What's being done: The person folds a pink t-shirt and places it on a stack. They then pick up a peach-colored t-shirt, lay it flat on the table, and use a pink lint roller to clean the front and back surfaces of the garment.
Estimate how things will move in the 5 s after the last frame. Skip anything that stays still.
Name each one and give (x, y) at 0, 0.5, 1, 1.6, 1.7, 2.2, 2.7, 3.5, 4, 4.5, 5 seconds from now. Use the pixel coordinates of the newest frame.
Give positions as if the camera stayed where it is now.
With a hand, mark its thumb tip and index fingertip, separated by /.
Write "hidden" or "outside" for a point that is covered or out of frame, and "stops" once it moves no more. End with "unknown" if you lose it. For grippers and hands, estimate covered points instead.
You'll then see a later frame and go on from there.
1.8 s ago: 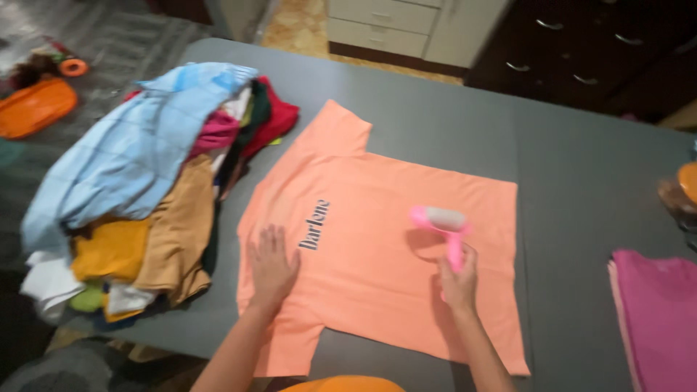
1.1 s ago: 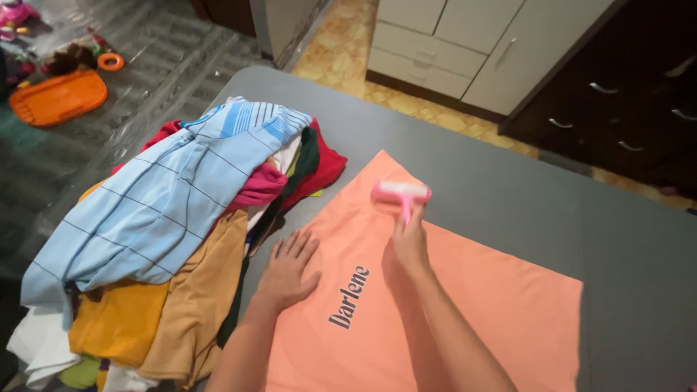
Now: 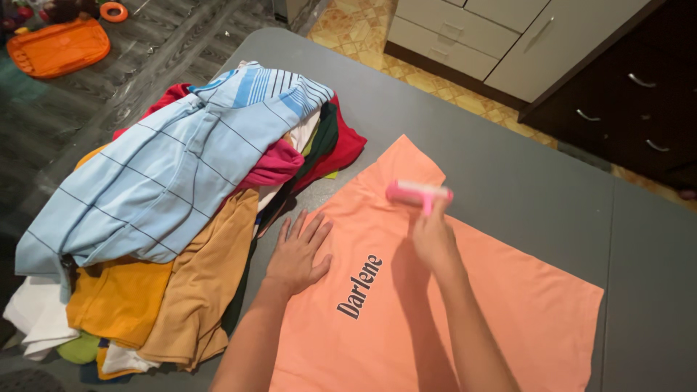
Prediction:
pink lint roller: (421, 196) (415, 184) (393, 184) (395, 188) (396, 175) (388, 196) (384, 197) (415, 170) (419, 172) (418, 183) (420, 196)
right hand: (425, 215)/(443, 195) (430, 196)/(434, 182) (399, 197)/(407, 180) (400, 194)/(408, 182) (401, 185)/(409, 175) (402, 203)/(407, 186) (394, 208)/(397, 190) (419, 188)/(430, 168) (423, 179)/(435, 168) (429, 192)/(441, 182) (429, 202)/(439, 194)

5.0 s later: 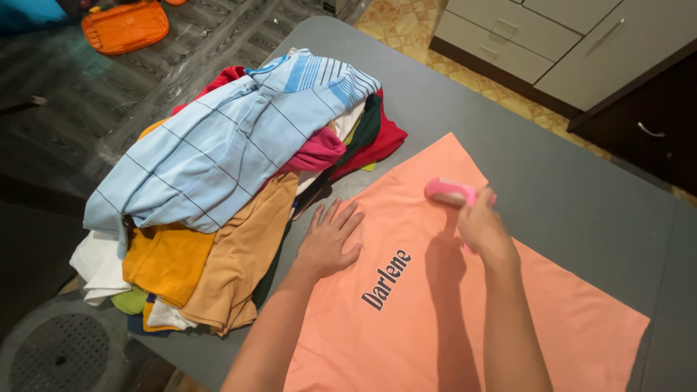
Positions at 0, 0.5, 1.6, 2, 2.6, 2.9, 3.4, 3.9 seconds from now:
pink lint roller: (460, 194) (462, 183) (461, 169) (409, 181) (420, 251) (417, 230) (371, 233) (394, 333)
left hand: (357, 247)/(360, 212) (358, 245)/(360, 211) (359, 247)/(361, 212) (355, 248)/(356, 212) (360, 247)/(356, 213) (374, 305)/(367, 269) (353, 338)/(343, 302) (351, 337)/(334, 297)
right hand: (468, 201)/(479, 193) (466, 202)/(485, 183) (459, 193)/(485, 174) (413, 207)/(422, 187) (428, 267)/(441, 247) (424, 247)/(434, 227) (384, 243)/(396, 218) (412, 326)/(418, 313)

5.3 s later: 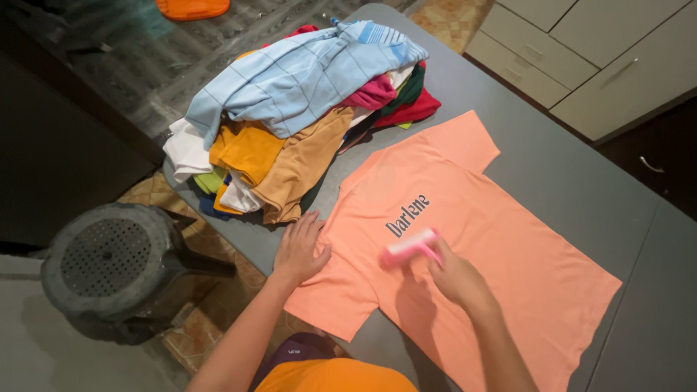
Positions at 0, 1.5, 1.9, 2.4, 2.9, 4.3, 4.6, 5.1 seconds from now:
pink lint roller: (413, 249) (391, 274) (368, 241) (344, 235) (413, 240) (485, 391) (412, 295) (440, 330)
left hand: (327, 246)/(321, 221) (319, 267)/(310, 271) (317, 268)/(310, 268) (316, 267)/(307, 269) (361, 255)/(345, 221) (371, 253)/(359, 221) (368, 254)/(356, 222) (362, 256)/(354, 223)
right hand: (428, 252)/(433, 228) (407, 260)/(409, 252) (385, 242)/(384, 219) (367, 246)/(361, 229) (429, 251)/(429, 236) outside/(501, 373) (436, 322)/(433, 304) (464, 348)/(457, 336)

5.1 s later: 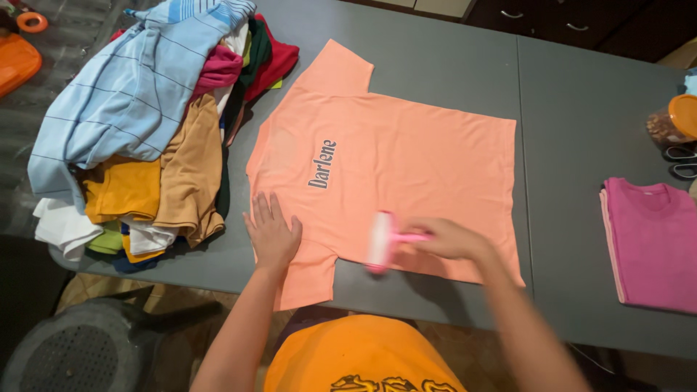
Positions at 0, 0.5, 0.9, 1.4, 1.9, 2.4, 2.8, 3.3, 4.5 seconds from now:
pink lint roller: (387, 241) (432, 265) (338, 162) (436, 191) (418, 183) (359, 201) (469, 227) (432, 221) (446, 256)
left hand: (294, 219)/(269, 194) (309, 216)/(278, 194) (314, 202)/(301, 178) (319, 198)/(298, 174) (330, 182)/(319, 156) (326, 181)/(320, 157) (327, 182)/(321, 159) (328, 180)/(320, 157) (385, 226)/(387, 214)
right hand: (410, 243)/(403, 237) (449, 272)/(439, 257) (359, 176)/(353, 158) (445, 183)/(444, 177) (433, 181)/(428, 176) (383, 199)/(378, 191) (479, 222)/(473, 216) (449, 222)/(449, 214) (473, 256)/(459, 244)

